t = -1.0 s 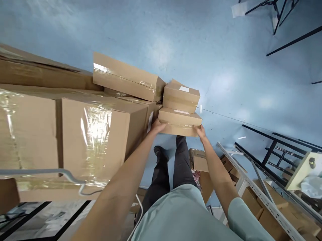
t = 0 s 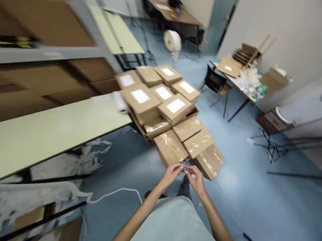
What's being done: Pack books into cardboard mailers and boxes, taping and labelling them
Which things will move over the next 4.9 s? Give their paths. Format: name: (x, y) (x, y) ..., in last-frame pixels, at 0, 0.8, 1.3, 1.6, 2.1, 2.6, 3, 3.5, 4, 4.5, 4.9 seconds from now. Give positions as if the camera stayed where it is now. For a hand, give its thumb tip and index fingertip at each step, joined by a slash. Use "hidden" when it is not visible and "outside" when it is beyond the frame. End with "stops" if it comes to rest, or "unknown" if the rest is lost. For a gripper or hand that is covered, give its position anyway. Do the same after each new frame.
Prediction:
left hand: (185, 167)/(185, 168) outside unknown
right hand: (186, 171)/(184, 169) outside unknown

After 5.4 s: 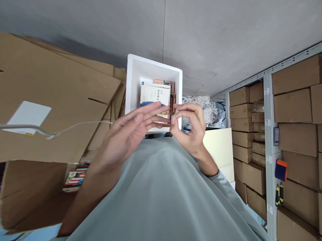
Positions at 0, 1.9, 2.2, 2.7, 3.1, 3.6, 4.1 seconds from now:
white book with blue skyline cover: (155, 100) (158, 103) (163, 98) (237, 149) (263, 177) (271, 180) (274, 184)
left hand: (143, 111)/(161, 105) (151, 107)/(147, 100) (152, 100)/(154, 92) (238, 156)/(230, 138) (273, 183)/(258, 165) (281, 193)/(269, 179) (284, 184)/(272, 171)
right hand: (169, 121)/(167, 116) (160, 111)/(165, 110) (169, 106)/(173, 102) (256, 182)/(249, 171) (276, 208)/(268, 197) (280, 204)/(278, 198) (292, 209)/(278, 196)

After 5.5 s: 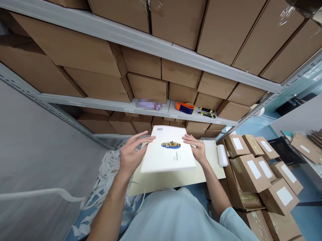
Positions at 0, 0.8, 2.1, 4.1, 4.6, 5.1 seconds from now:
white book with blue skyline cover: (169, 148) (173, 139) (163, 144) (165, 148) (161, 149) (164, 148)
left hand: (151, 142)/(152, 143) (165, 142)/(162, 140) (141, 143)/(138, 146) unknown
right hand: (186, 143)/(182, 142) (187, 140)/(182, 135) (185, 143)/(181, 136) (189, 143)/(185, 140) (193, 144)/(187, 141) (193, 144)/(187, 140)

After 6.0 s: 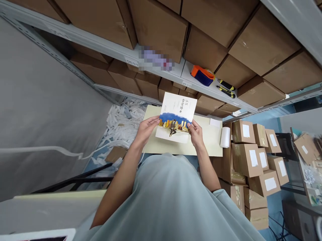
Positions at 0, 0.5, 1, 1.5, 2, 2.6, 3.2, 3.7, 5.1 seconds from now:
white book with blue skyline cover: (176, 118) (158, 129) (155, 119) (156, 118) stops
roll of white foam wrap: (225, 137) (225, 137) (225, 137) (226, 134) (215, 135) (215, 136) (225, 136) (223, 141) (223, 141)
left hand: (162, 119)/(159, 116) (150, 128)/(150, 127) (165, 123)/(164, 122) (193, 131)/(190, 132) (172, 132)/(171, 134) (187, 137)/(184, 130) (188, 143)/(185, 134) (187, 144)/(185, 134) (147, 121)/(146, 121)
right hand: (187, 122)/(185, 118) (165, 130)/(165, 130) (176, 134)/(175, 133) (220, 139)/(226, 136) (212, 141)/(219, 136) (208, 143)/(211, 136) (222, 144)/(222, 137) (210, 125)/(207, 119) (155, 133)/(156, 129)

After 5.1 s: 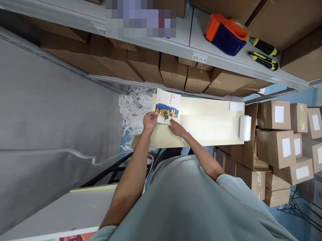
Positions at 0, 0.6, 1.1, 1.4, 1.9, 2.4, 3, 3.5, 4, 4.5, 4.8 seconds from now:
white book with blue skyline cover: (168, 107) (197, 124) (192, 128) (192, 127) (208, 125) (208, 128) (208, 129) (207, 129) stops
left hand: (157, 114)/(156, 113) (187, 134)/(184, 133) (182, 134)/(181, 133) (183, 129)/(183, 131) (215, 129)/(213, 131) (221, 126)/(222, 128) (220, 125)/(220, 126) (220, 125)/(221, 126) (221, 123)/(224, 124) (251, 77)/(257, 70) (241, 80)/(245, 78)
right hand: (168, 126)/(169, 121) (206, 129)/(206, 128) (204, 132)/(204, 129) (198, 134)/(197, 131) (209, 137)/(209, 132) (220, 133)/(219, 134) (223, 137)/(221, 137) (220, 136)/(219, 136) (220, 136)/(220, 136) (260, 70)/(262, 57) (255, 72)/(257, 65)

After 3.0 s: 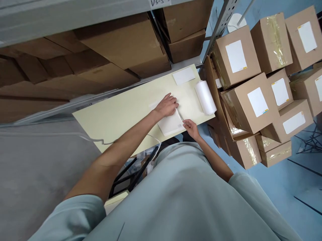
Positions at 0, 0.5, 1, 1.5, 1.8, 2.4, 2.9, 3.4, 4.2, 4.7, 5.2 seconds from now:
yellow and black utility knife: outside outside outside outside outside outside (182, 103) (177, 100) (185, 113) (194, 128) (140, 17)
left hand: (174, 109)/(177, 110) (174, 109)/(178, 109) (173, 107)/(178, 106) (61, 8)/outside (54, 32)/(71, 21) (136, 83)/(143, 80) (176, 110)/(177, 100) (176, 108)/(177, 99) (177, 108)/(178, 97) (177, 108)/(177, 99) (122, 38)/(127, 39)
right hand: (182, 123)/(182, 123) (181, 122)/(181, 122) (181, 122)/(182, 121) outside outside (124, 25)/(123, 5) (181, 106)/(182, 102) (177, 103)/(178, 98) (187, 117)/(188, 110) (195, 132)/(196, 125) (148, 34)/outside

